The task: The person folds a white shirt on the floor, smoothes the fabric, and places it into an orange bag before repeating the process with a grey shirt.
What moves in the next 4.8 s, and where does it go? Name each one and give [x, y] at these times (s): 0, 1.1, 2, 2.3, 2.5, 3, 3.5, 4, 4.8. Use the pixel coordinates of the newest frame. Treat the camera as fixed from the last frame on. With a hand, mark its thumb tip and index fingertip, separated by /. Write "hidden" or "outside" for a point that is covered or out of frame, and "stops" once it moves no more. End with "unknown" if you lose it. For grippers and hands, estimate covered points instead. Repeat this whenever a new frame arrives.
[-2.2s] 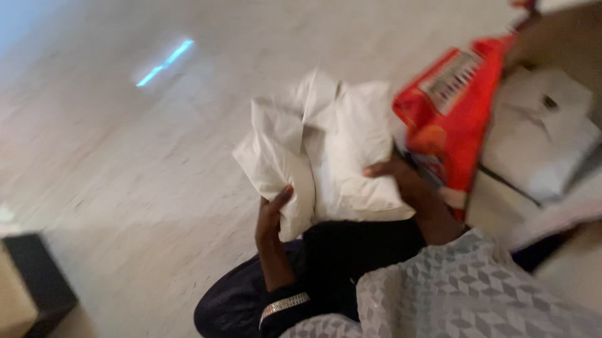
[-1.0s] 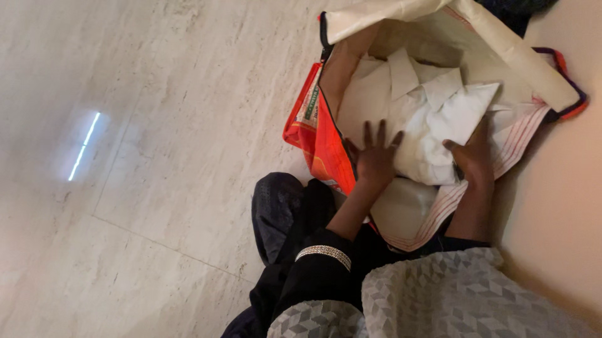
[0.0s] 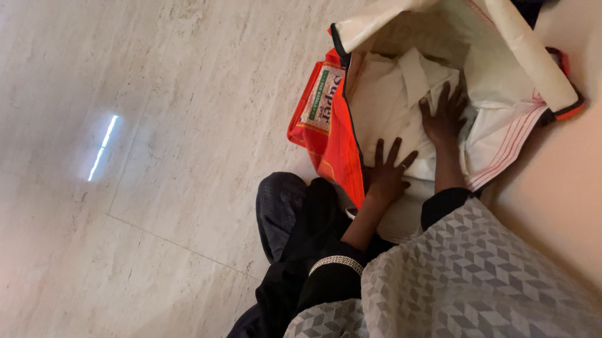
white collared shirt: [423, 113] [422, 95] hidden hidden hidden hidden hidden hidden hidden
grey patterned polo shirt: hidden hidden outside outside outside outside outside outside [186, 301]
left hand: [407, 186]/[416, 153] [403, 181]/[411, 147] [252, 236]/[238, 221] [141, 306]/[116, 306] [148, 307]/[108, 322] [149, 329]/outside outside [224, 328]/[231, 320] [258, 281]/[252, 277]
right hand: [419, 101]/[449, 80] [379, 109]/[407, 78] [266, 224]/[257, 199] [219, 305]/[199, 290] [208, 318]/[177, 306] outside outside [207, 324]/[194, 320] [247, 291]/[237, 288]

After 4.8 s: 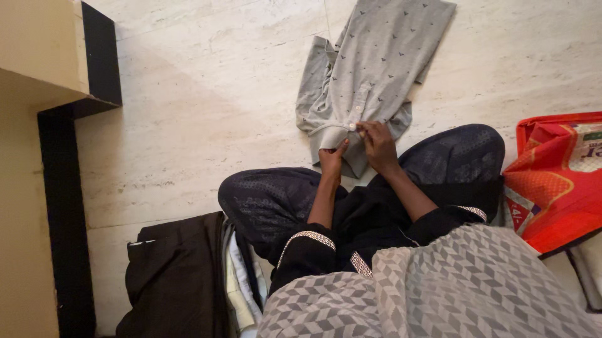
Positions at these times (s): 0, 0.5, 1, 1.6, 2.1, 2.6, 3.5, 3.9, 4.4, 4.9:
grey patterned polo shirt: [372, 75] [366, 75] [367, 80] [364, 83] [363, 86] [363, 81] [365, 82] stops
left hand: [348, 142]/[341, 134] [351, 143]/[344, 139] [348, 142]/[344, 136] [354, 143]/[349, 151] [352, 143]/[347, 141] [345, 146]/[342, 139] [347, 145]/[348, 139] [347, 145]/[345, 141] [347, 145]/[344, 151] [346, 149]/[344, 155]
right hand: [360, 134]/[359, 124] [355, 136]/[352, 130] [357, 139]/[354, 133] [358, 139]/[358, 134] [354, 142]/[359, 135] stops

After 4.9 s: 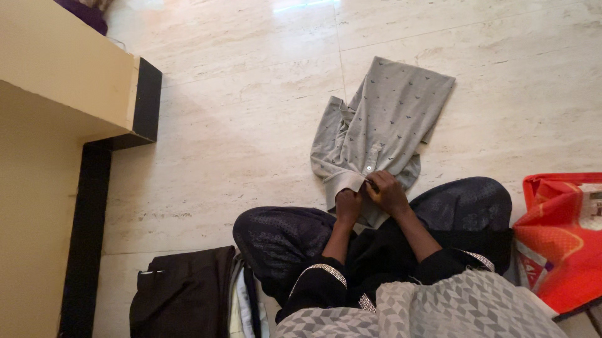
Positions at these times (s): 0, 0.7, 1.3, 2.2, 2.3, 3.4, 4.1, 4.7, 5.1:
left hand: [358, 191]/[356, 196] [365, 183]/[359, 188] [365, 185]/[359, 193] [359, 192]/[361, 186] [359, 192]/[361, 187] [359, 189]/[357, 181] [364, 186]/[365, 180] stops
right hand: [368, 185]/[369, 179] [367, 184]/[369, 177] [369, 183]/[371, 176] [374, 181]/[373, 175] [374, 183]/[369, 174] [370, 186]/[366, 179] [362, 194]/[355, 185] [376, 178]/[371, 171] [373, 177]/[372, 171]

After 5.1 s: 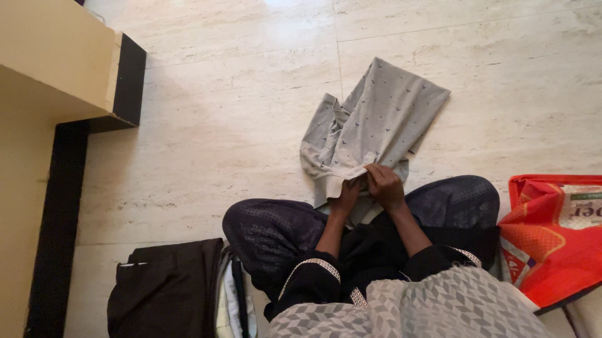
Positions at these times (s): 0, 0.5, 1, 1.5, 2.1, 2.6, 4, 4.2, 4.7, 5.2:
grey patterned polo shirt: [372, 130] [371, 130] [372, 129] [371, 129] [372, 129] [372, 129] [357, 116] [344, 115] [350, 115] [356, 120]
left hand: [360, 179]/[357, 175] [360, 179]/[357, 174] [360, 185]/[357, 179] [360, 179]/[356, 172] [356, 179]/[356, 174] [359, 183]/[361, 175] [363, 183]/[356, 171] [356, 181]/[351, 168] [344, 176]/[344, 167] [354, 187]/[350, 162]
right hand: [369, 172]/[368, 166] [368, 173]/[368, 165] [370, 176]/[371, 167] [368, 177]/[367, 170] [368, 178]/[368, 170] [370, 176]/[368, 167] [403, 84]/[405, 72] [390, 104]/[397, 87] [369, 164]/[370, 155] [365, 183]/[379, 169]

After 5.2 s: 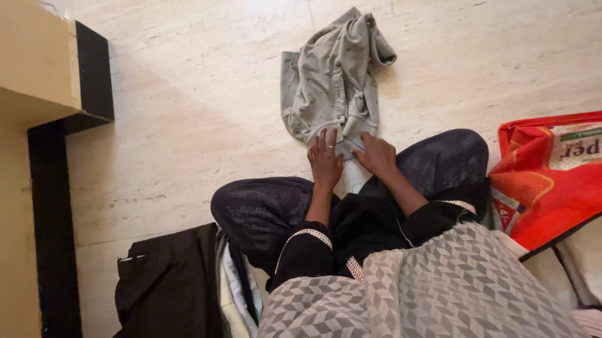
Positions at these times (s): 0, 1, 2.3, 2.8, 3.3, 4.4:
grey patterned polo shirt: [335, 84] [325, 119] [324, 95] [318, 73] [333, 77] [330, 79]
left hand: [339, 156]/[332, 131] [289, 156]/[290, 144] [295, 123]/[296, 100] [342, 160]/[339, 117] [343, 151]/[335, 128] [336, 128]/[329, 126]
right hand: [350, 151]/[363, 135] [389, 43]/[385, 39] [357, 35]/[357, 24] [398, 23]/[401, 11] [364, 134]/[375, 111] [365, 120]/[367, 116]

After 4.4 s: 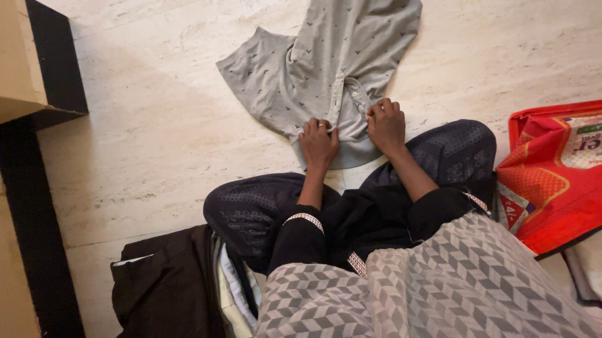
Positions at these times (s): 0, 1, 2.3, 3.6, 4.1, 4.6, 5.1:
grey patterned polo shirt: [327, 71] [335, 84] [337, 79] [338, 66] stops
left hand: [335, 129]/[328, 126] [342, 146]/[343, 142] [339, 151]/[339, 146] [337, 149]/[335, 147] stops
right hand: [367, 119]/[370, 114] [352, 144]/[355, 142] [348, 148]/[348, 146] [340, 154]/[342, 144] [339, 153]/[341, 146] stops

